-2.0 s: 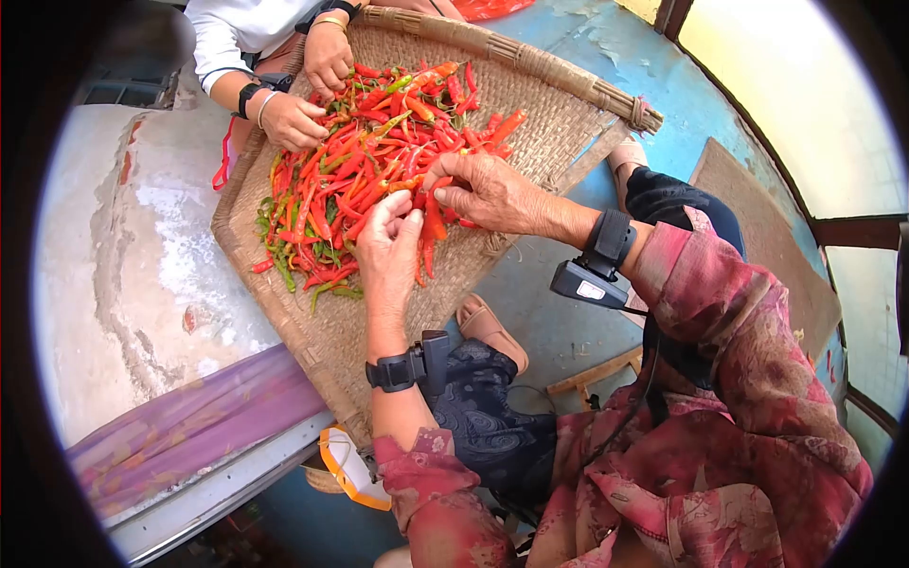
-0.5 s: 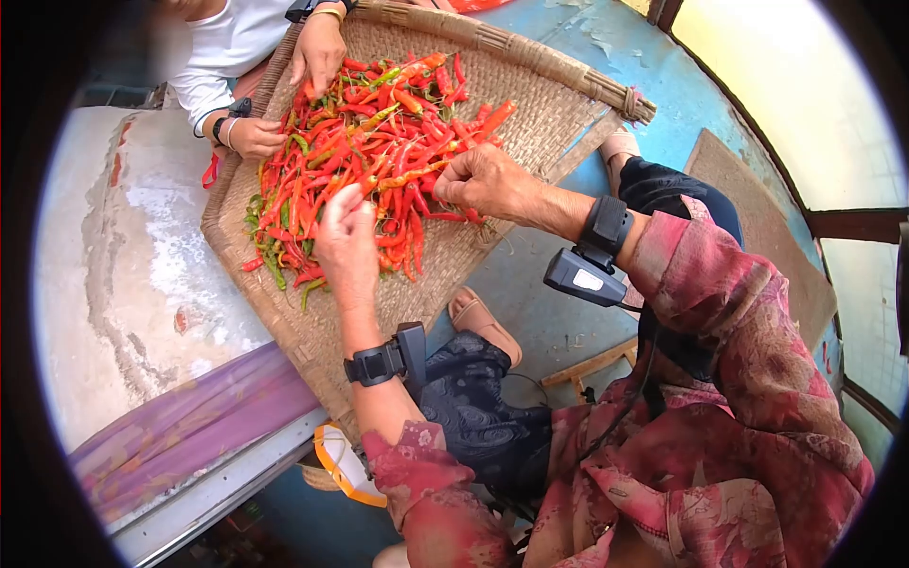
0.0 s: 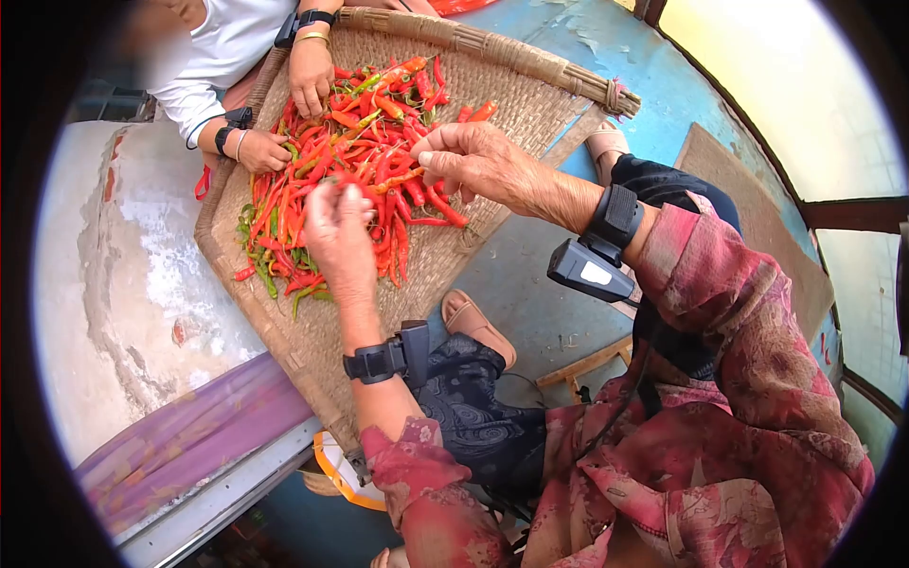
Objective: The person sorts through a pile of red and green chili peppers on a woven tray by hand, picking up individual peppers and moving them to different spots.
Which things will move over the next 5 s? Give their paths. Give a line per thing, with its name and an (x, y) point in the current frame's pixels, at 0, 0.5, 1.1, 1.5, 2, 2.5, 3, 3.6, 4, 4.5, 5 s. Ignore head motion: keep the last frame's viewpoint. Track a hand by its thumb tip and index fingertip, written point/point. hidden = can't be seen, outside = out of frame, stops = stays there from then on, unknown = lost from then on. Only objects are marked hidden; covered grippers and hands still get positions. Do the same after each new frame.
large red chili pepper: (445, 207) (425, 225) (396, 252) (393, 243) (344, 232) (346, 233) (365, 241) hidden hidden hidden hidden
short orange chili pepper: hidden hidden hidden hidden hidden hidden hidden (365, 267) (342, 253) (312, 234) (282, 215)
left hand: (348, 188)/(345, 180) (401, 209)/(395, 230) (394, 241)/(404, 257) (387, 231)/(397, 248) (328, 230)/(345, 246) (328, 233)/(346, 250) (347, 241)/(365, 259) (335, 205)/(341, 197) (288, 213)/(291, 203) (380, 219)/(365, 214) (291, 223)/(288, 217)
right hand: (421, 158)/(421, 169) (458, 234)/(449, 211) (453, 190)/(438, 173) (444, 198)/(433, 185) (445, 199)/(435, 186) (438, 194)/(436, 133) (420, 163)/(435, 167) (411, 181)/(408, 184) (420, 188)/(421, 176) (433, 191)/(435, 187) (436, 190)/(434, 186)

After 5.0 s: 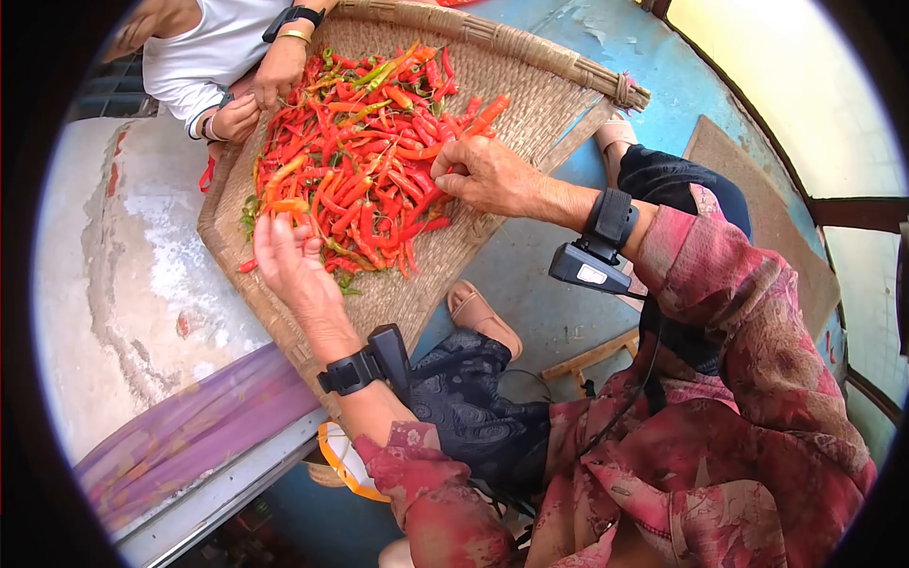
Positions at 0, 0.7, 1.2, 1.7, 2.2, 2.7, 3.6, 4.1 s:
plump red chili pepper: hidden hidden (391, 221) (391, 206) (266, 220) hidden hidden hidden
yellow-green chili pepper: hidden hidden hidden hidden hidden hidden (346, 243) (415, 194)
left hand: (297, 214)/(294, 208) (378, 234)/(367, 233) (316, 223)/(316, 220) (397, 215)/(393, 214) (263, 244)/(268, 238) (394, 276)/(390, 258) (364, 246)/(343, 249) (436, 217)/(406, 198)
right hand: (444, 181)/(442, 177) (441, 189)/(437, 183) (439, 193)/(438, 187) (437, 189)/(435, 182) (441, 196)/(437, 191) (439, 198)/(435, 192) (439, 198)/(431, 192) (417, 211)/(433, 204)

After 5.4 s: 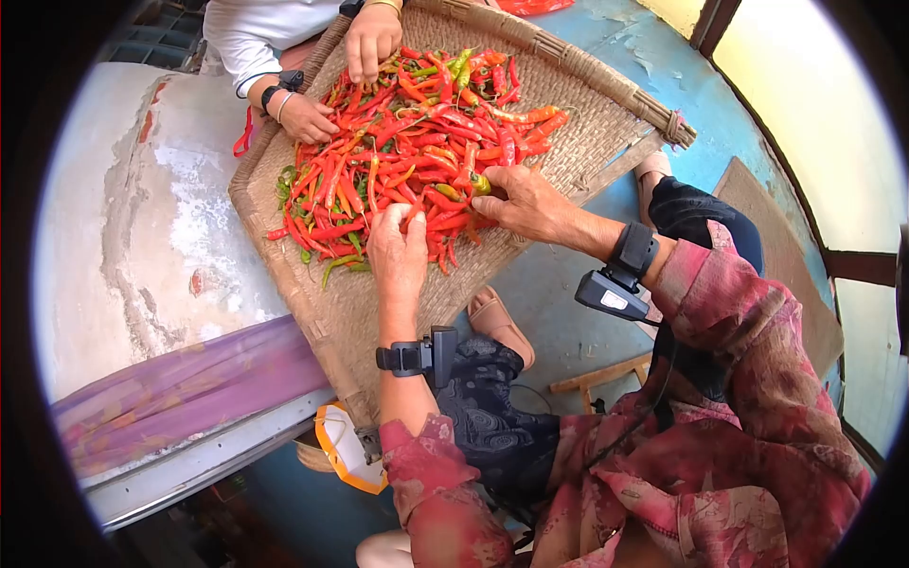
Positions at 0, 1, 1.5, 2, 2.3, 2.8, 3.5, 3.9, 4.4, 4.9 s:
yellow-green chili pepper: (479, 183) (368, 161) hidden hidden hidden hidden hidden hidden hidden hidden
orange chili pepper: hidden hidden hidden hidden hidden hidden hidden hidden (363, 207) (302, 212)
left hand: (417, 214)/(410, 209) (371, 189)/(371, 182) (443, 196)/(439, 181) (316, 207)/(321, 200) (450, 212)/(455, 193) (362, 201)/(358, 195) (369, 181)/(353, 172) (438, 217)/(435, 203) (354, 202)/(352, 195) (291, 216)/(291, 209)
right hand: (477, 207)/(486, 200) (477, 189)/(479, 188) (482, 189)/(480, 188) (483, 188)/(485, 189) (482, 194)/(488, 197) (489, 188)/(491, 191) (490, 190)/(491, 191) (486, 198)/(487, 199) (483, 198)/(487, 201) (473, 194)/(478, 195)

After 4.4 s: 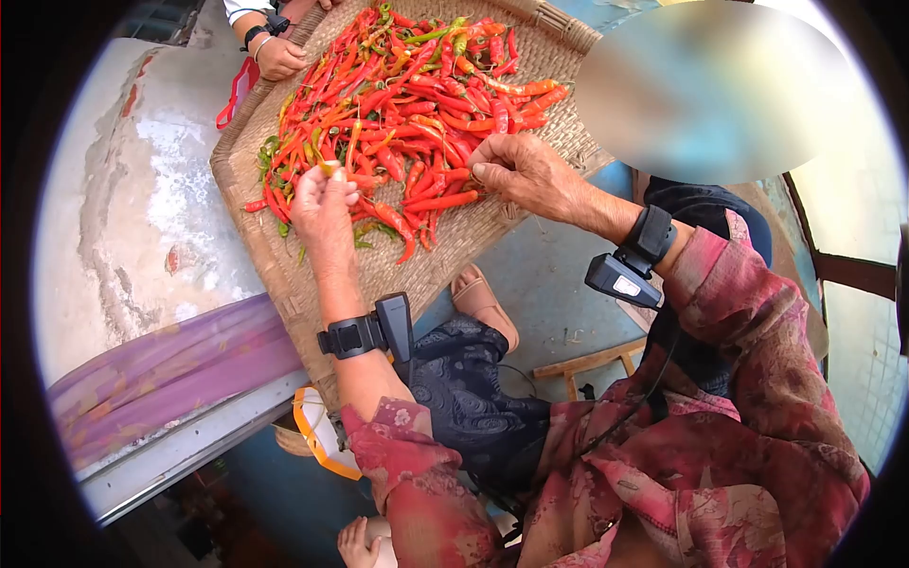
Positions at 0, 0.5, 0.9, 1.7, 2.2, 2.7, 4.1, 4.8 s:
orange chili pepper: (345, 176) (280, 180) (254, 168) hidden hidden hidden hidden hidden
curved red chili pepper: (399, 227) (399, 227) (399, 227) (328, 152) (332, 152) hidden hidden hidden
left hand: (336, 170)/(334, 163) (268, 184)/(268, 176) (252, 195)/(259, 188) (345, 163)/(350, 163) (438, 178)/(438, 165) (370, 151)/(357, 140) (325, 146)/(316, 141) (345, 136)/(328, 133)
right hand: (476, 168)/(480, 172) (465, 164)/(470, 165) (471, 168)/(472, 169) (479, 168)/(484, 169) (489, 153)/(489, 155) (498, 134)/(497, 139) (504, 131)/(503, 135) (510, 128)/(508, 131)

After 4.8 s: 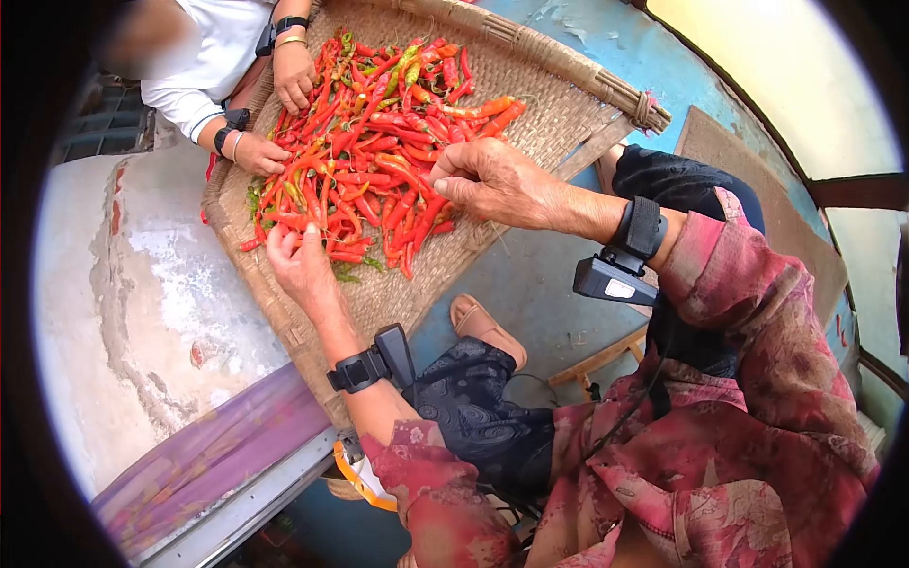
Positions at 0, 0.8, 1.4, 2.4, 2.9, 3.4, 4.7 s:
curved orange chili pepper: hidden hidden hidden (430, 188) (414, 176) hidden hidden
left hand: (309, 226)/(294, 225) (356, 240)/(355, 237) (428, 220)/(419, 215) (427, 208)/(421, 204) (402, 205)/(402, 204) (421, 190)/(405, 194) (412, 237)/(391, 221)
right hand: (442, 188)/(445, 189) (445, 188)/(445, 187) (440, 191)/(443, 191) (449, 183)/(442, 167) (432, 130)/(438, 132) (464, 169)/(474, 162) (431, 170)/(432, 164)

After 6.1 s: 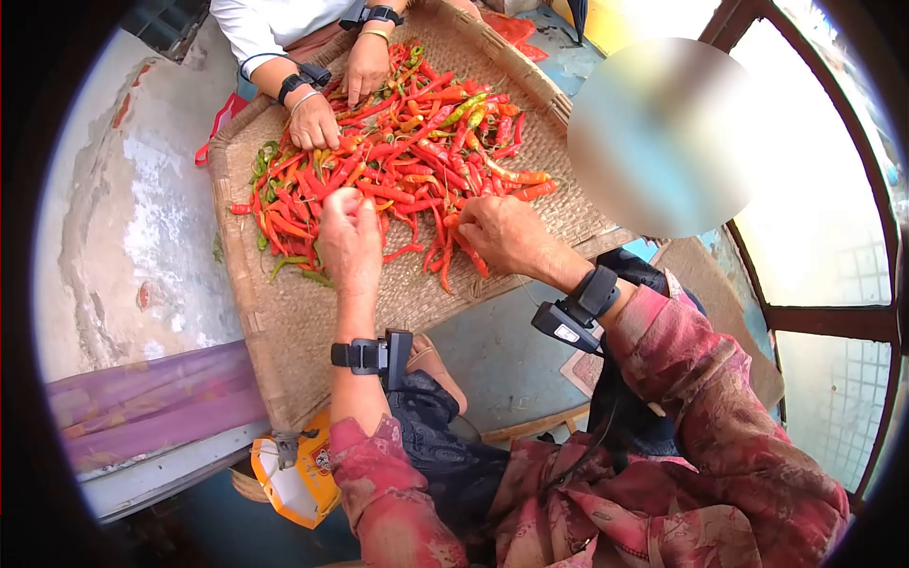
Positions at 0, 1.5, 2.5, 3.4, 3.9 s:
left hand: (366, 200)/(352, 194) (460, 223)/(453, 206) (444, 227)/(421, 207) (449, 233)/(434, 225) (460, 217)/(461, 214)
right hand: (466, 230)/(470, 227) (463, 204)/(473, 199) (473, 204)/(471, 196) (471, 203)/(470, 191) (460, 216)/(467, 211)

